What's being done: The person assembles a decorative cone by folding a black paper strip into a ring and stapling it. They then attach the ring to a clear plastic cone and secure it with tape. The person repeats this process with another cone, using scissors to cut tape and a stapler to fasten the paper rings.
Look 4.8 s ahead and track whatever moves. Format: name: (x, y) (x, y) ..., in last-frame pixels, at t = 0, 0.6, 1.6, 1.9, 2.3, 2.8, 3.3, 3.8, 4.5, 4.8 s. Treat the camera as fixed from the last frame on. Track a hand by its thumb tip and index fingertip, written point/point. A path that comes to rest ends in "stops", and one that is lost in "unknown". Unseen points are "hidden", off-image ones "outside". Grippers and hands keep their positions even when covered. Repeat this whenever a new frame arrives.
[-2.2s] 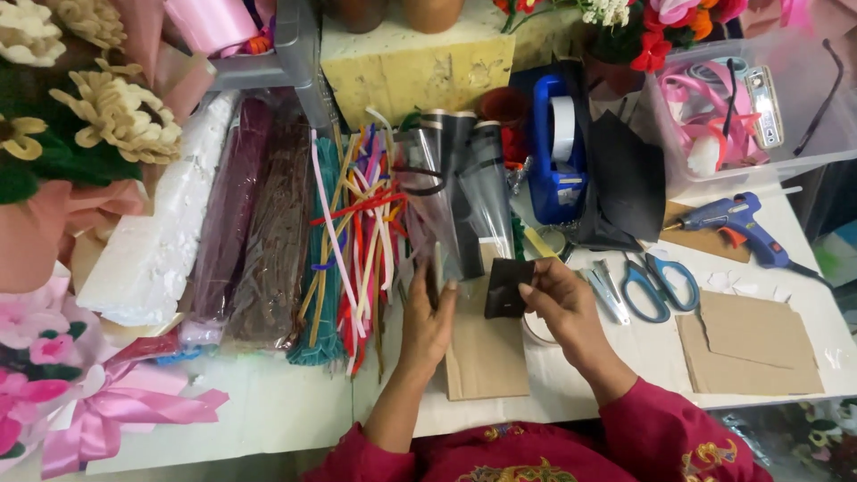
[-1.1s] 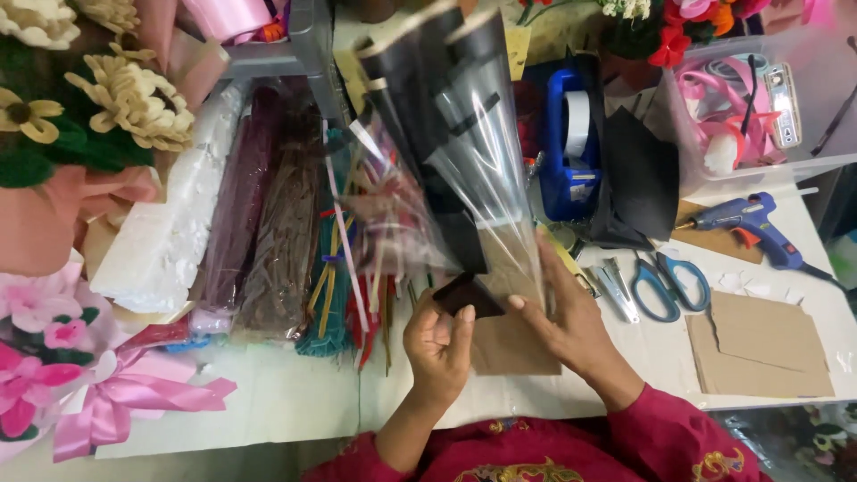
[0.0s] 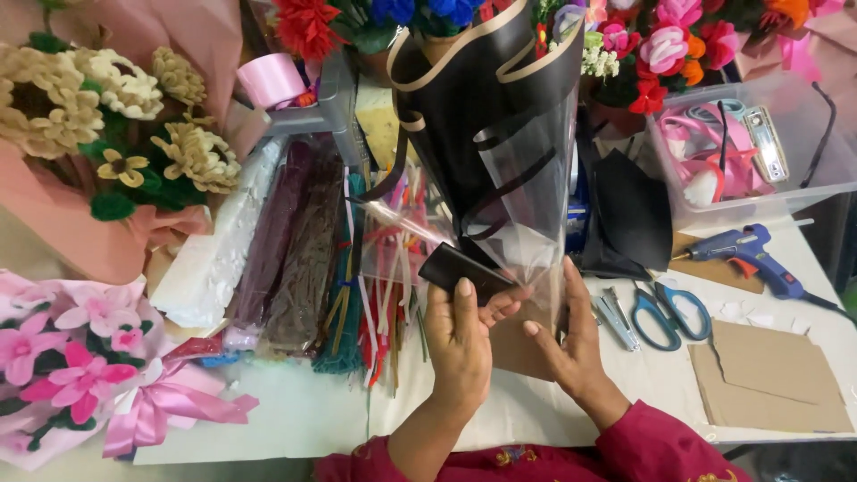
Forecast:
black paper and clear plastic bouquet wrap on cardboard base: (495, 208) (489, 209) (484, 209) (485, 210) (486, 210) (492, 215) (496, 220) (498, 221) (505, 242) (506, 244)
folded black paper piece: (463, 274) (472, 279) (482, 300) (486, 301) (497, 307) hidden hidden hidden (496, 273) (495, 272)
left hand: (466, 281)/(479, 273) (491, 286)/(490, 292) (499, 305)/(493, 316) (504, 309)/(482, 292) (492, 310)/(490, 293) (498, 310)/(505, 292) (512, 299)/(515, 293) (507, 302)/(508, 303) (533, 308)/(523, 291) (544, 340)/(534, 293)
right hand: (532, 323)/(569, 264) (530, 329)/(568, 271) (533, 335)/(569, 275) (534, 337)/(572, 275) (535, 339)/(570, 278) (536, 341)/(570, 281) (535, 340)/(571, 281) (535, 340)/(571, 280) (540, 346)/(561, 288) (540, 346)/(558, 290)

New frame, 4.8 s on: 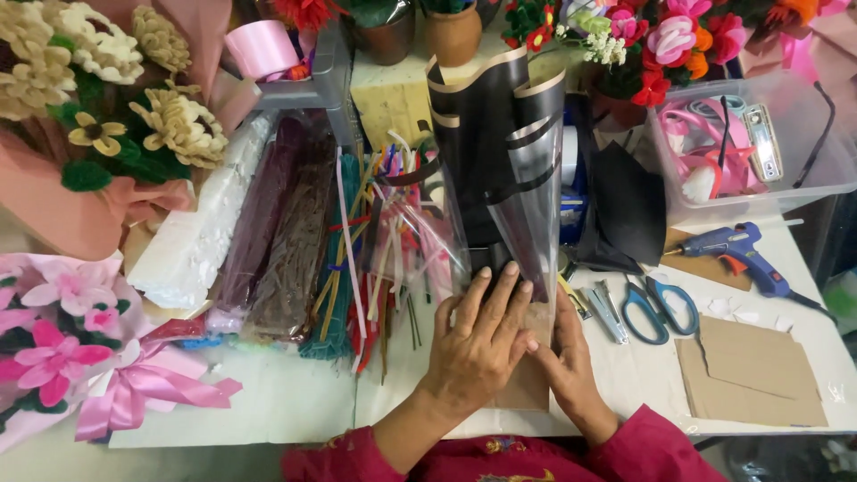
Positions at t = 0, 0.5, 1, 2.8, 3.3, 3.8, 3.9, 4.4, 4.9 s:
black paper and clear plastic bouquet wrap on cardboard base: (502, 233) (501, 232) (509, 231) (514, 217) (513, 222) (528, 230) (529, 231) (534, 227) (542, 229)
folded black paper piece: (490, 261) (488, 265) (496, 262) (514, 280) (513, 287) (523, 297) stops
left hand: (537, 330)/(529, 283) (540, 347)/(535, 286) (550, 356)/(544, 288) (523, 311)/(449, 226) (511, 303)/(445, 231) (507, 295)/(469, 232) (464, 256)/(473, 233) (535, 315)/(463, 236) (525, 316)/(452, 248)
right hand: (532, 337)/(551, 281) (533, 336)/(555, 282) (540, 336)/(561, 282) (534, 329)/(550, 270) (579, 326)/(598, 273) (523, 310)/(551, 283) (558, 276)/(556, 275) (590, 292)/(576, 299) (549, 314)/(565, 321)

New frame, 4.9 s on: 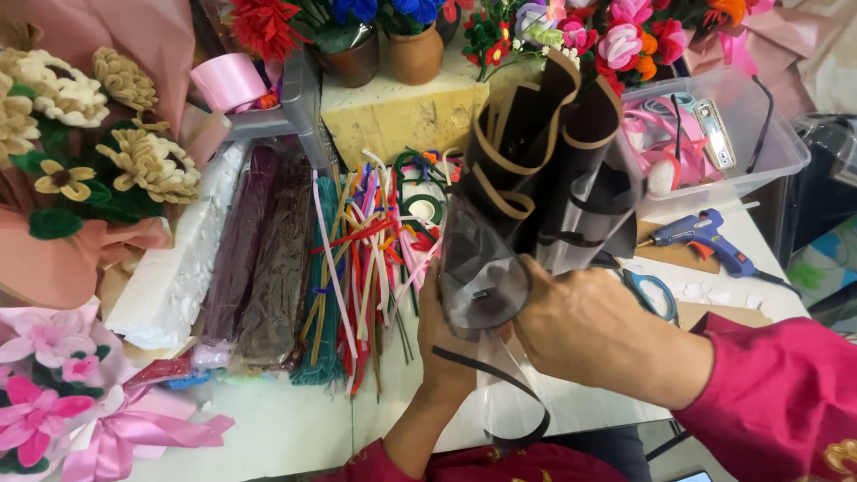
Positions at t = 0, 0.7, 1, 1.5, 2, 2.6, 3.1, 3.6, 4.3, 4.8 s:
black paper and clear plastic bouquet wrap on cardboard base: (516, 234) (525, 244) (488, 247) (487, 252) (501, 252) (477, 237) stops
folded black paper piece: (505, 306) (502, 312) (501, 315) (493, 326) (513, 315) (490, 293) (491, 293) (487, 297) (492, 285) (492, 297)
left hand: (507, 320)/(431, 260) (473, 309)/(435, 276) (476, 304)/(440, 275) (498, 306)/(475, 285) (529, 324)/(522, 304) (432, 296)/(452, 274) (458, 318)/(492, 313) (464, 326)/(478, 314) (471, 303)/(427, 258) (480, 309)/(431, 261)
right hand: (530, 315)/(546, 321) (532, 336)/(516, 320) (514, 333)/(493, 328) (519, 354)/(483, 336) (533, 347)/(503, 324) (523, 321)/(483, 298) (548, 322)/(532, 312) (527, 346)/(526, 312) (485, 326)/(462, 298) (596, 333)/(579, 320)

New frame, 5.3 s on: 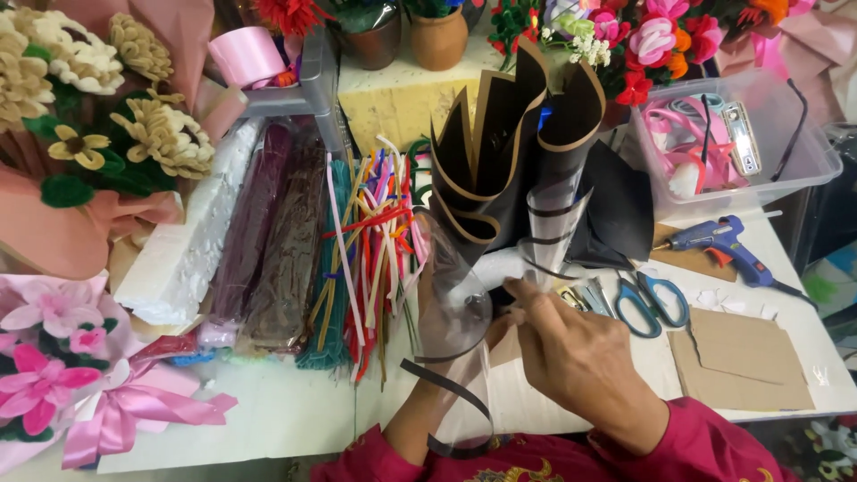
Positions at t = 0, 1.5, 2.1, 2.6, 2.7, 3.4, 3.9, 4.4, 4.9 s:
black paper and clear plastic bouquet wrap on cardboard base: (495, 238) (459, 268) (457, 283) (466, 282) (468, 283) (466, 288) (470, 274) stops
folded black paper piece: (503, 297) (458, 267) (468, 286) (473, 281) (483, 269) (598, 297) (597, 312) (613, 311) (608, 296)
folded black paper piece: hidden hidden hidden hidden (461, 281) (455, 258) (481, 258) (554, 276) (537, 257)
left hand: (486, 290)/(442, 246) (470, 288)/(432, 256) (458, 287)/(422, 278) (456, 293)/(426, 279) (452, 302)/(421, 283) (477, 276)/(475, 270) (478, 283)/(493, 271) (563, 310)/(564, 307) (553, 290)/(553, 287)
right hand: (526, 311)/(512, 282) (508, 312)/(511, 268) (475, 306)/(475, 276) (492, 287)/(492, 278) (505, 282)/(506, 275) (610, 320)/(618, 311) (611, 336)/(613, 332) (635, 329)/(631, 322) (621, 340)/(609, 327)

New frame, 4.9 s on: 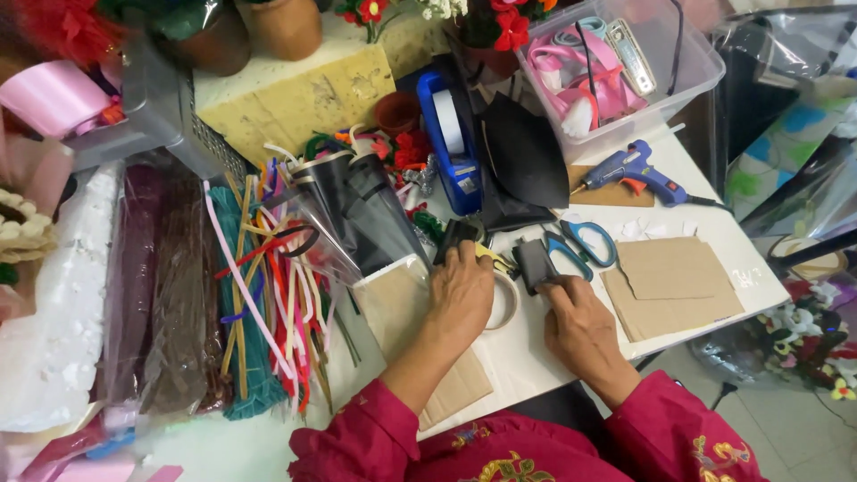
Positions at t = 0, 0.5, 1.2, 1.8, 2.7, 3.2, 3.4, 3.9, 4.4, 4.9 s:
roll of white tape: (493, 300) (497, 299) (472, 310) (477, 313) (497, 348) (508, 361) (512, 366) (497, 321) (487, 311) (489, 307)
blue-handled scissors: (572, 244) (572, 244) (572, 244) (572, 244) (572, 244) (572, 244) (572, 244) (567, 243) (622, 245) (629, 283)
left hand: (481, 271)/(482, 267) (473, 274)/(480, 266) (444, 284)/(441, 273) (454, 287)/(447, 278) (524, 378)/(506, 300) (515, 381)/(506, 315) (514, 380)/(514, 316) (500, 329)/(489, 281) (488, 315)/(484, 273) (495, 320)/(489, 275)
right hand: (558, 304)/(543, 295) (555, 309)/(544, 296) (516, 341)/(508, 300) (516, 336)/(517, 318) (526, 314)/(524, 319) (521, 330)/(513, 313) (550, 297)/(539, 262) (576, 274)/(579, 230) (663, 273)/(661, 243) (673, 326)/(670, 280)

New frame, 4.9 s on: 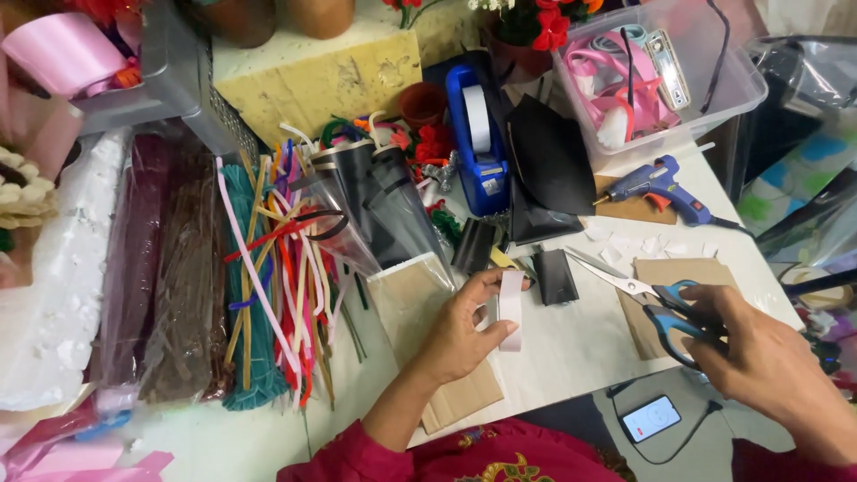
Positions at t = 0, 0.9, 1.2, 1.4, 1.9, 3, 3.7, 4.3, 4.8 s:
blue-handled scissors: (648, 296) (604, 323) (600, 321) (602, 322) (602, 320) (620, 307) (592, 321) stops
left hand: (514, 325)/(510, 277) (515, 317)/(519, 285) (515, 319)/(523, 284) (516, 319)/(522, 285) (510, 316)/(518, 281) (504, 319)/(499, 261) (512, 325)/(507, 264) stops
right hand: (692, 344)/(692, 297) (624, 355)/(639, 337) (622, 351)/(631, 335) (622, 350)/(633, 337) (624, 346)/(633, 332) (646, 342)/(655, 316) (616, 350)/(625, 330) (627, 343)/(622, 318) (634, 346)/(629, 324)

